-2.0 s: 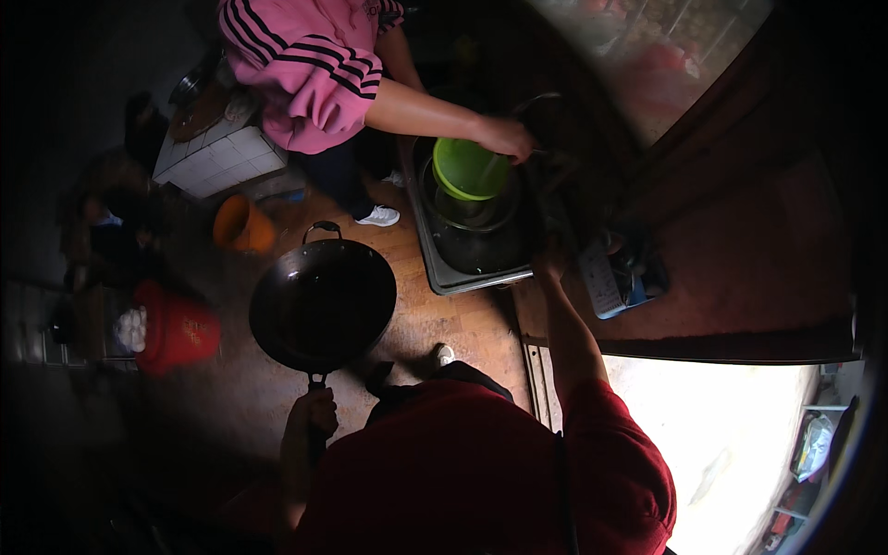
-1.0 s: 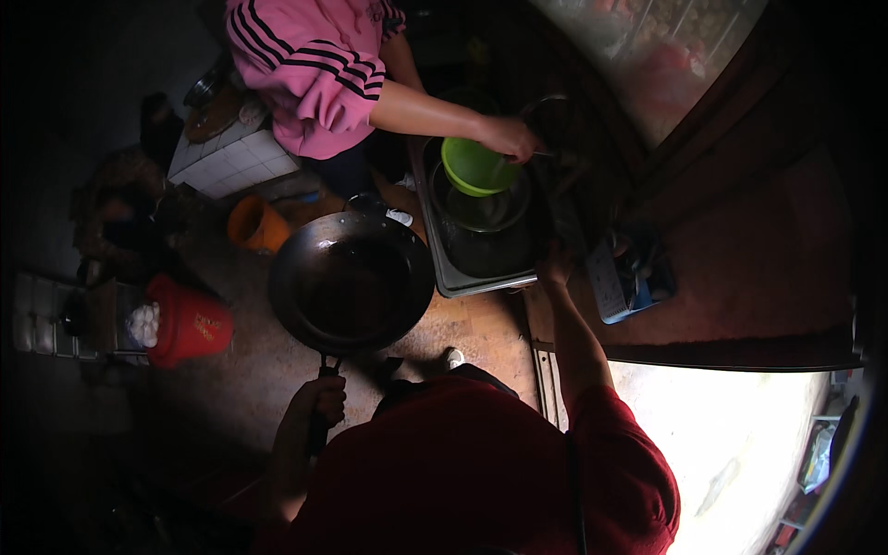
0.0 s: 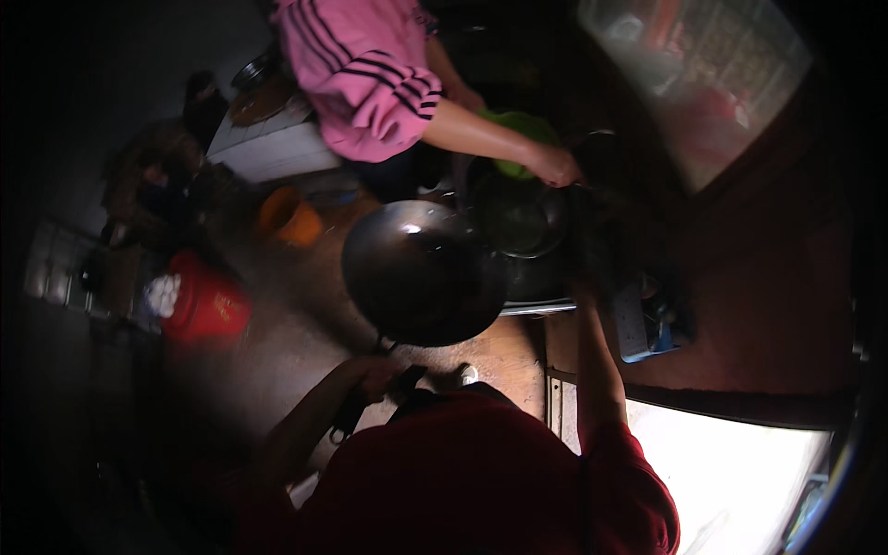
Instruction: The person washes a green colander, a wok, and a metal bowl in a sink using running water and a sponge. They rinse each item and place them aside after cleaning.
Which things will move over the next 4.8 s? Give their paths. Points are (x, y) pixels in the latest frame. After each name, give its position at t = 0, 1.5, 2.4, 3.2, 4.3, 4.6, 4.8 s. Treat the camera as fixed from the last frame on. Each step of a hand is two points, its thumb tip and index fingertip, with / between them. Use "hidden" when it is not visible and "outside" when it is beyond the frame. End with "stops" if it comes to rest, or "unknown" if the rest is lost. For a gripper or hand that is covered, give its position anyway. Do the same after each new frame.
black wok with long handle: (423, 275) (525, 246) (490, 235) (486, 237) (476, 229) (463, 238) (467, 236)
steel wool scrubber: hidden (476, 220) (533, 216) (502, 236) stops
left hand: (396, 358)/(375, 368) (474, 324)/(453, 322) (452, 325)/(444, 324) (450, 326)/(431, 329) (461, 326)/(440, 335) (451, 334)/(440, 337) (453, 327)/(439, 330)
right hand: (566, 283)/(575, 269) (471, 239)/(473, 220) (521, 237)/(522, 218) (565, 230)/(565, 221) (599, 214)/(613, 201) (591, 208)/(582, 192) (516, 224)/(521, 221)

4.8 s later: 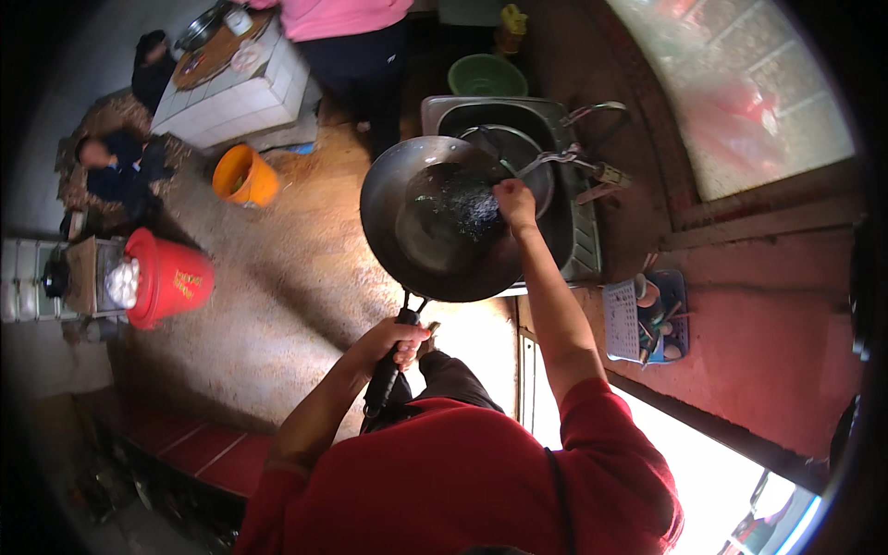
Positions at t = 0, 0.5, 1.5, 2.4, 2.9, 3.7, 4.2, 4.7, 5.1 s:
black wok with long handle: (443, 221) (461, 222) (460, 225) (453, 226) (452, 237) (453, 240) (445, 256) (421, 255) (414, 261)
steel wool scrubber: (476, 212) (476, 212) (476, 212) (476, 212) (476, 212) (476, 212) (453, 177) (390, 302) (364, 221)
left hand: (427, 332)/(411, 335) (428, 339)/(422, 339) (427, 338)/(422, 336) (419, 337)/(409, 338) (425, 343)/(404, 351) (428, 347)/(420, 347) (414, 367)/(411, 364) (401, 366)/(397, 364) (400, 368)/(390, 365)
right hand: (497, 189)/(502, 186) (611, 192)/(606, 175) (577, 166)/(587, 170) (568, 159)/(580, 152) (580, 160)/(586, 152) (503, 167)/(516, 167) (448, 186)/(464, 169) (394, 303)/(392, 289) (363, 230)/(376, 213)

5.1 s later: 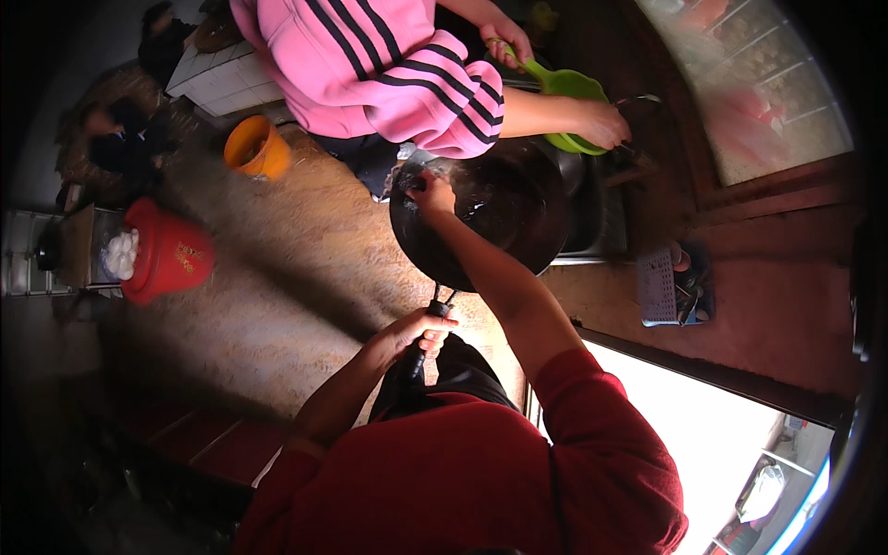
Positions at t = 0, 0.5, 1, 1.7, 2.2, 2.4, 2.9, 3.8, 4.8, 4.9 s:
steel wool scrubber: (412, 182) (422, 208) (427, 173) (529, 178) (425, 182) (424, 245) (423, 229) (527, 200) (540, 247) (553, 250)
left hand: (455, 325)/(444, 322) (456, 326)/(444, 324) (455, 327)/(443, 323) (448, 321)/(436, 320) (453, 325)/(428, 325) (453, 324)/(426, 325) (453, 326)/(431, 325) (458, 323)/(440, 328) (445, 322)/(424, 322) (442, 321)/(426, 321)
right hand: (408, 192)/(421, 177) (414, 203)/(425, 188) (418, 182)/(434, 168) (528, 198)/(521, 188) (417, 191)/(432, 171) (417, 249)/(422, 228) (415, 242)/(422, 225) (526, 221)/(520, 209) (537, 258)/(552, 242) (548, 262)/(565, 249)

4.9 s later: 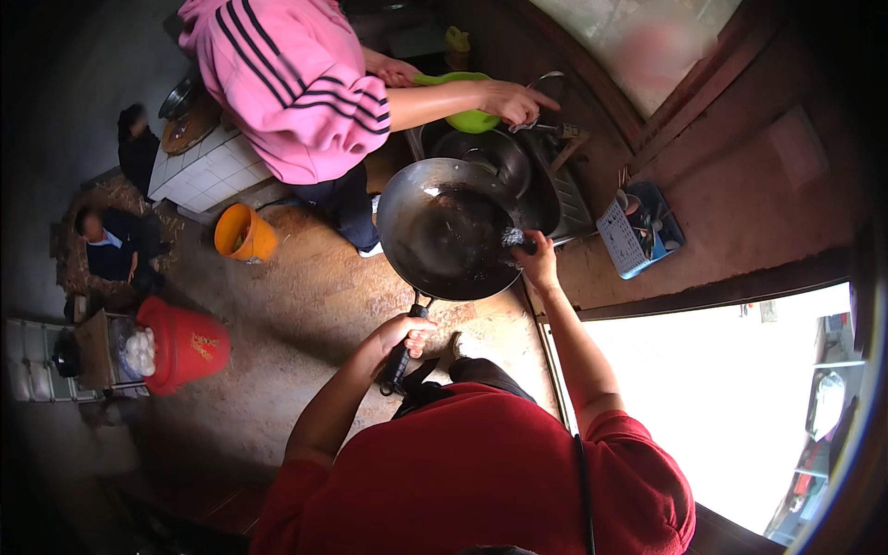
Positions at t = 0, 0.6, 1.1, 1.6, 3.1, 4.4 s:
black wok with long handle: (450, 230) (478, 183) (491, 153) (471, 152) (327, 297) (157, 520)
steel wool scrubber: (516, 240) (532, 220) hidden hidden hidden hidden
left hand: (433, 324)/(418, 327) (433, 249)/(415, 249) (419, 202)/(410, 196) (419, 212)/(410, 206) (364, 381)/(358, 393) (187, 520)/(189, 522)
right hand: (514, 251)/(525, 234) (525, 223)/(533, 214) (545, 199)/(554, 187) (493, 209)/(500, 188) (441, 247)/(438, 244) (176, 422)/(178, 424)

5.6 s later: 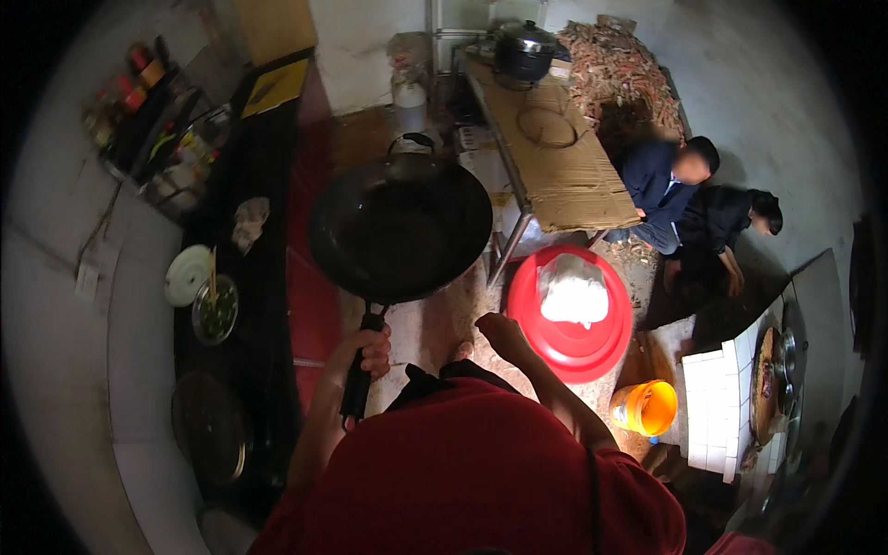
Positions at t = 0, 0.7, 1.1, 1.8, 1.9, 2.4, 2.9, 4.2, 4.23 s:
black wok with long handle: (400, 229) (525, 82) (501, 56) (193, 245) (161, 311) (141, 506) (151, 511) (183, 430) (185, 431)
round glass lid with knob: (209, 427) (209, 427) (209, 427) (209, 427) (209, 427) (212, 423) (215, 423) (317, 277) (323, 277)
left hand: (380, 334)/(381, 335) (509, 126)/(499, 127) (472, 110)/(468, 113) (268, 303)/(268, 312) (242, 370)/(245, 377) (224, 551)/(227, 549) (233, 552)/(237, 552) (238, 460)/(240, 462) (240, 461)/(242, 462)
right hand: (482, 327)/(480, 325) (520, 156)/(508, 162) (512, 184)/(509, 191) (336, 235)/(337, 240) (291, 294)/(294, 298) (198, 376)/(194, 360) (206, 383)/(211, 382) (382, 243)/(375, 245) (388, 244)/(381, 246)

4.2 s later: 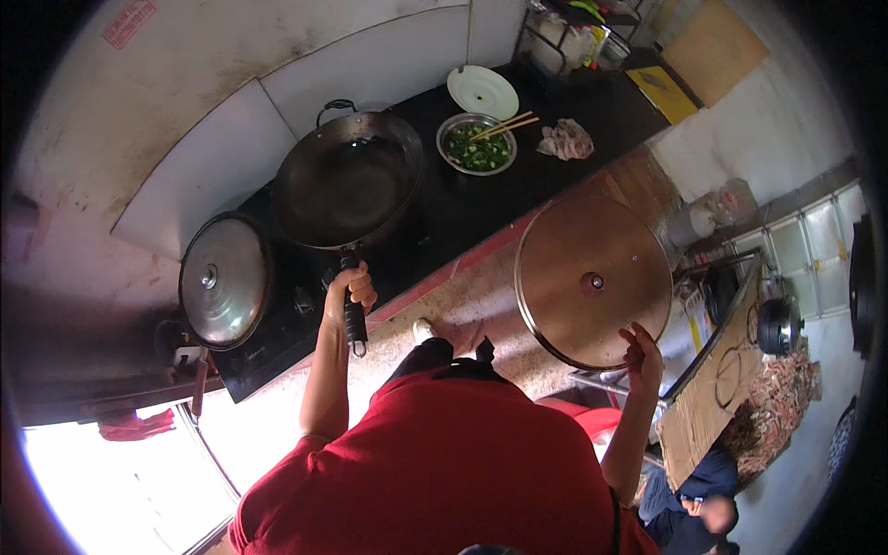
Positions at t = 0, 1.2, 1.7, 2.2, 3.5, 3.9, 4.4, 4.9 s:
black wok with long handle: (347, 182) (352, 185) (339, 201) (351, 187) (351, 187) (351, 187) (349, 187) (330, 186)
round glass lid with knob: (594, 282) (682, 471) (686, 484) (625, 390) (700, 515) (656, 438) (522, 315) (287, 199)
left hand: (359, 269)/(358, 271) (344, 239)/(356, 238) (337, 247)/(351, 246) (339, 264)/(376, 268) (596, 411)/(607, 392) (446, 351)/(463, 353) (371, 272)/(370, 277) (371, 274)/(365, 279)
right hand: (642, 334)/(635, 324) (623, 418)/(620, 407) (627, 429)/(624, 415) (629, 424)/(629, 411) (675, 417)/(669, 397) (654, 372)/(644, 375) (576, 268)/(571, 269) (424, 158)/(433, 152)

